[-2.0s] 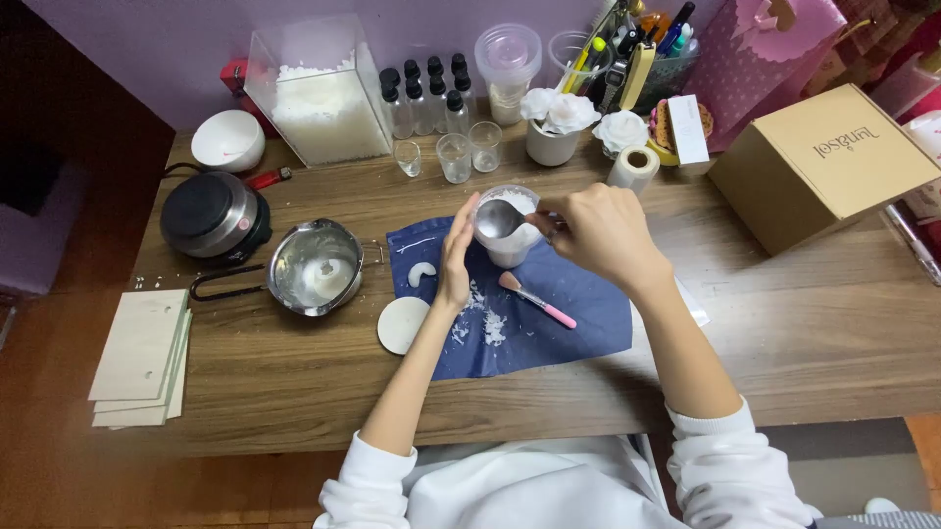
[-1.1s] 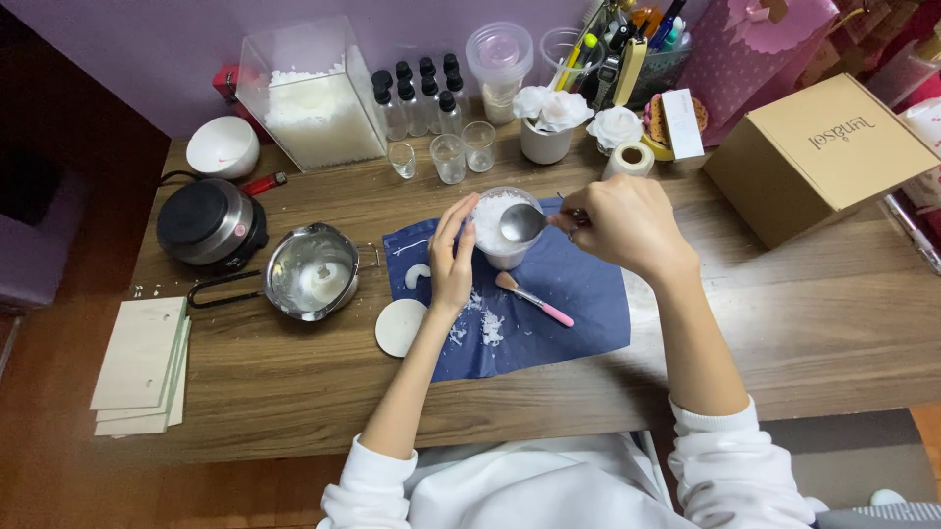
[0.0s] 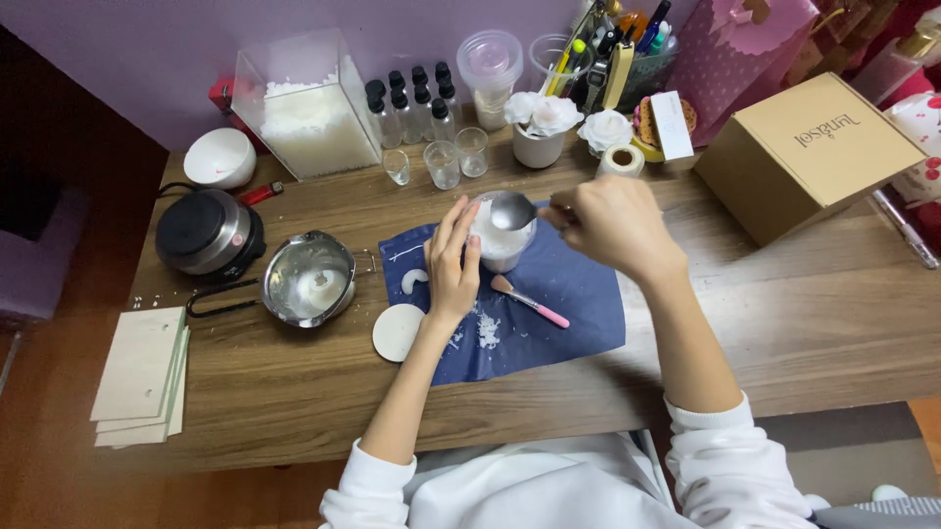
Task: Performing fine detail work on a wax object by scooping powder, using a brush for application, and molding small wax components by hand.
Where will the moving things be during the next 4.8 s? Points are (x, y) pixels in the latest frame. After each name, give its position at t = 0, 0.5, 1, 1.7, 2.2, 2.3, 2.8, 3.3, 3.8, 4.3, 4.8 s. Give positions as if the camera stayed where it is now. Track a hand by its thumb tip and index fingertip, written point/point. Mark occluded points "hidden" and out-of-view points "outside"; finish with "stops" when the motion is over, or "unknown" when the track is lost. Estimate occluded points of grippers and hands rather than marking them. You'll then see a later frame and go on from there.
metal spoon: (538, 212) (523, 213) (514, 216) (509, 221) (503, 240) (503, 240) (533, 214) (529, 209) (519, 214) (513, 217) (503, 223)
left hand: (475, 236)/(479, 204) (499, 245)/(467, 204) (515, 252)/(467, 204) (515, 256)/(462, 201) (512, 257)/(466, 201) (509, 258)/(466, 202) (511, 256)/(467, 207) (515, 253)/(466, 209) (516, 253)/(471, 208) (509, 250)/(463, 203) (515, 253)/(455, 202)
right hand: (566, 229)/(573, 226) (543, 226)/(551, 233) (531, 227)/(536, 233) (534, 239)/(525, 236) (530, 264)/(523, 262) (532, 267)/(520, 259) (555, 227)/(546, 228) (544, 219)/(541, 219) (538, 224)/(534, 227) (521, 223)/(517, 221) (522, 234)/(515, 233)

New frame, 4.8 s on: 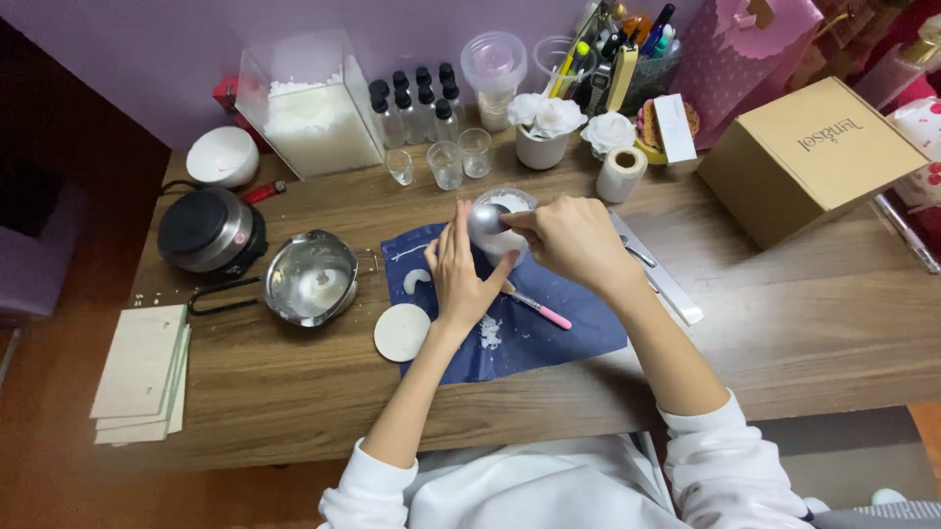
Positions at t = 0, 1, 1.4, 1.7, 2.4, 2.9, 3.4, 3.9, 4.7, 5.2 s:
metal spoon: (509, 223) (507, 225) (526, 226) (521, 233) (543, 230) (537, 227) (538, 217) (541, 222) (539, 211) (538, 210)
right hand: (528, 235)/(521, 233) (532, 250)/(523, 245) (553, 238)/(540, 233) (548, 251)/(540, 249) (560, 235)/(544, 226) (554, 234)/(538, 226) (547, 228)/(539, 221) (562, 231)/(538, 221) (543, 221)/(537, 214) (547, 220)/(538, 214)

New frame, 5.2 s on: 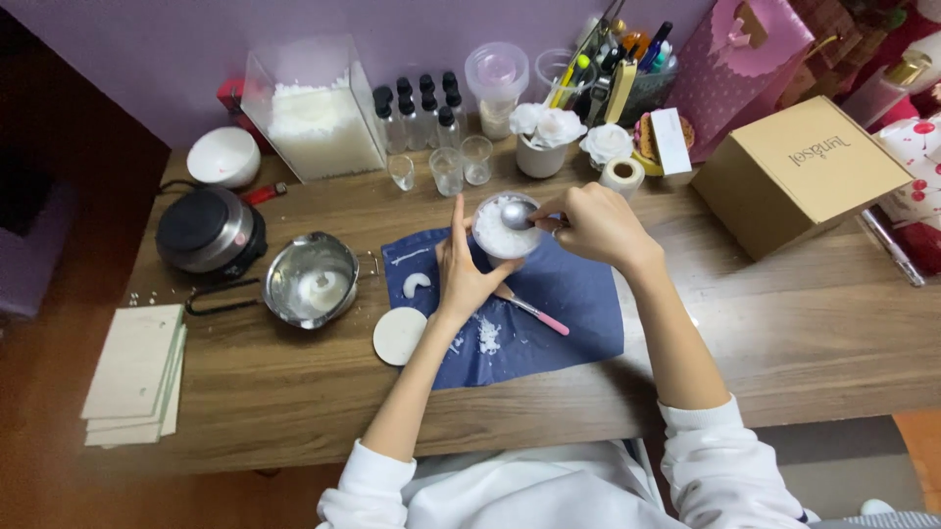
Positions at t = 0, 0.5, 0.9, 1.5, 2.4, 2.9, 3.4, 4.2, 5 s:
metal spoon: (540, 216) (530, 214) (551, 203) (548, 210) (557, 210) (490, 247) (507, 277) (415, 259) (411, 256)
pink-handled brush: (531, 309) (531, 309) (531, 309) (531, 309) (531, 309) (531, 309) (531, 309) (545, 291) (567, 279)
left hand: (520, 263)/(456, 194) (522, 263)/(458, 193) (503, 252)/(461, 194) (521, 213)/(511, 188) (512, 210)/(507, 205) (493, 273)/(488, 257) (486, 316)/(499, 290) (393, 254)/(410, 263) (409, 257)/(414, 265)
right hand: (548, 225)/(539, 219) (540, 229)/(527, 219) (547, 209)/(527, 204) (550, 219)/(548, 231) (560, 218)/(549, 194) (494, 262)/(502, 256) (519, 244)/(521, 259) (554, 307)/(562, 297) (556, 267)/(569, 276)

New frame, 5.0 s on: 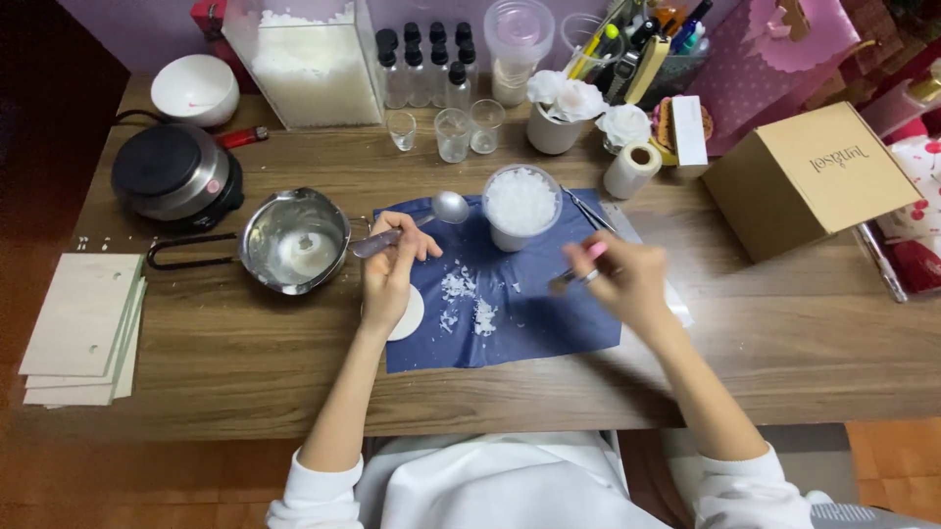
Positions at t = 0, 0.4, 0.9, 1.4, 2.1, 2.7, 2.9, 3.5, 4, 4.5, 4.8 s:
metal spoon: (413, 225) (403, 236) (398, 240) (397, 240) (398, 240) (398, 239) (395, 238) (395, 238) (388, 240) stops
pink-handled brush: (578, 266) (524, 281) (498, 326) (477, 323) (445, 314) (444, 318) (422, 361) (444, 340) (545, 307) (513, 317) (505, 282)
left hand: (412, 226)/(415, 235) (382, 223)/(413, 239) (370, 224)/(409, 241) (373, 224)/(407, 241) (378, 226)/(408, 241) (377, 225)/(408, 240) (376, 224)/(406, 239) (373, 225)/(406, 241) (373, 222)/(401, 238) stops
right hand: (566, 252)/(579, 262) (509, 280)/(520, 284) (484, 320)/(493, 324) (463, 317)/(471, 320) (428, 312)/(436, 314) (428, 317)/(438, 319) (404, 376)/(413, 367) (437, 333)/(441, 336) (529, 313)/(541, 301) (498, 314)/(506, 307) (489, 287)/(500, 283)

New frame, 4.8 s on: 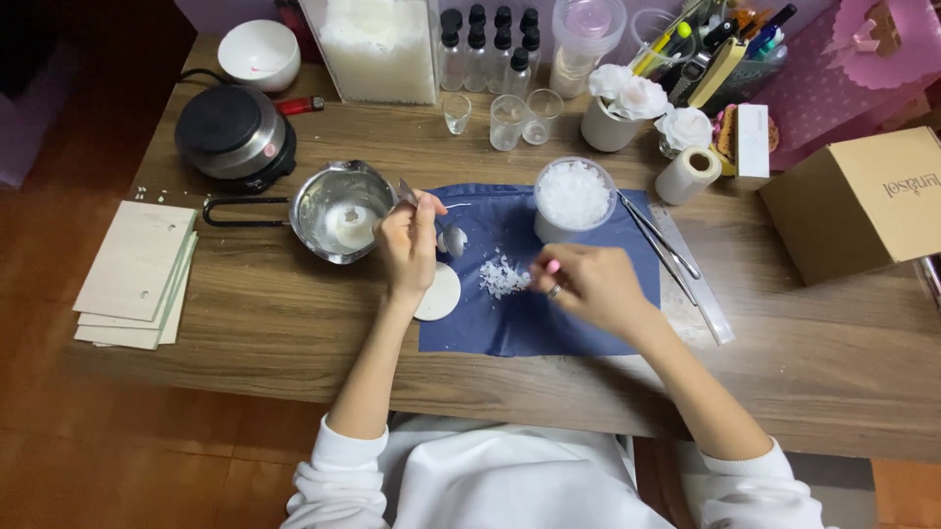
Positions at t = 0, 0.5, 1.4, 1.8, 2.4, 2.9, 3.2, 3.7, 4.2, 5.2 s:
metal spoon: (432, 219) (444, 227) (447, 231) (454, 233) stops
pink-handled brush: (547, 273) (537, 260) (497, 251) (550, 266) (513, 272) (527, 258) (515, 270) (520, 280) (483, 300) (513, 287)
left hand: (424, 198)/(445, 217) (440, 199)/(454, 232) (446, 201)/(455, 237) (454, 204)/(460, 240) (459, 204)/(471, 240) (459, 200)/(468, 234) (447, 195)/(457, 220) (441, 191)/(459, 226) (429, 187)/(441, 201) (430, 187)/(445, 203)
right hand: (532, 276)/(543, 273) (522, 260)/(533, 261) (495, 255)/(502, 257) (535, 254)/(556, 265) (502, 264)/(518, 277) (513, 241)/(525, 256) (504, 261)/(513, 272) (498, 265)/(518, 287) (471, 293)/(479, 298) (501, 271)/(513, 283)

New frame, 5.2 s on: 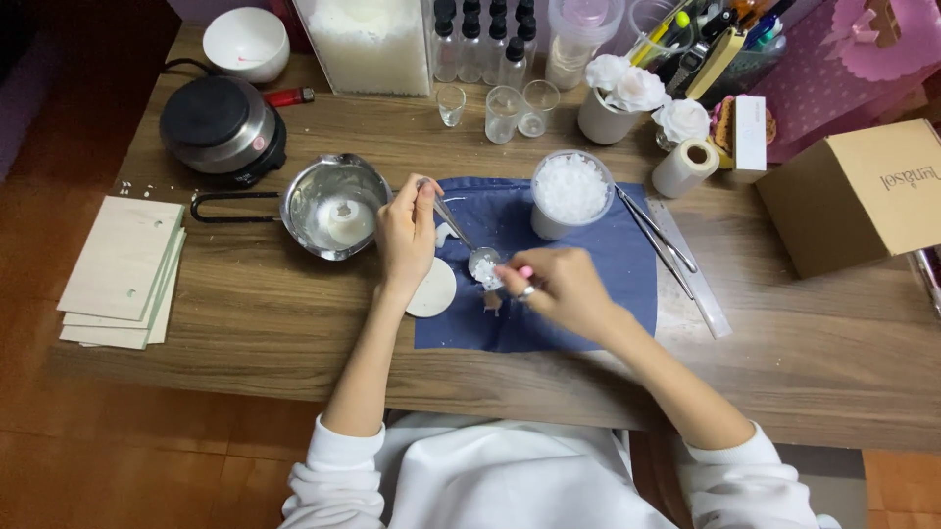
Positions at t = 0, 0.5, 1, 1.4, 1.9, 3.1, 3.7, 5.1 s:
metal spoon: (456, 231) (456, 231) (456, 232) (456, 231) (452, 229) (544, 125) (556, 128) (430, 217)
pink-handled brush: (510, 285) (554, 296) (510, 262) (498, 307) (502, 264) (653, 165) (637, 177) (502, 278)
left hand: (425, 183)/(440, 199) (429, 184)/(441, 203) (428, 184)/(440, 201) (426, 183)/(441, 199) (420, 181)/(438, 196) (500, 92)/(524, 91) (520, 113)/(543, 103) (385, 198)/(407, 193)
right hand: (497, 269)/(510, 280) (544, 291)/(548, 285) (502, 260)/(511, 257) (488, 306)/(497, 302) (488, 258)/(500, 260) (673, 148)/(666, 163) (638, 171)/(638, 179) (488, 271)/(501, 275)

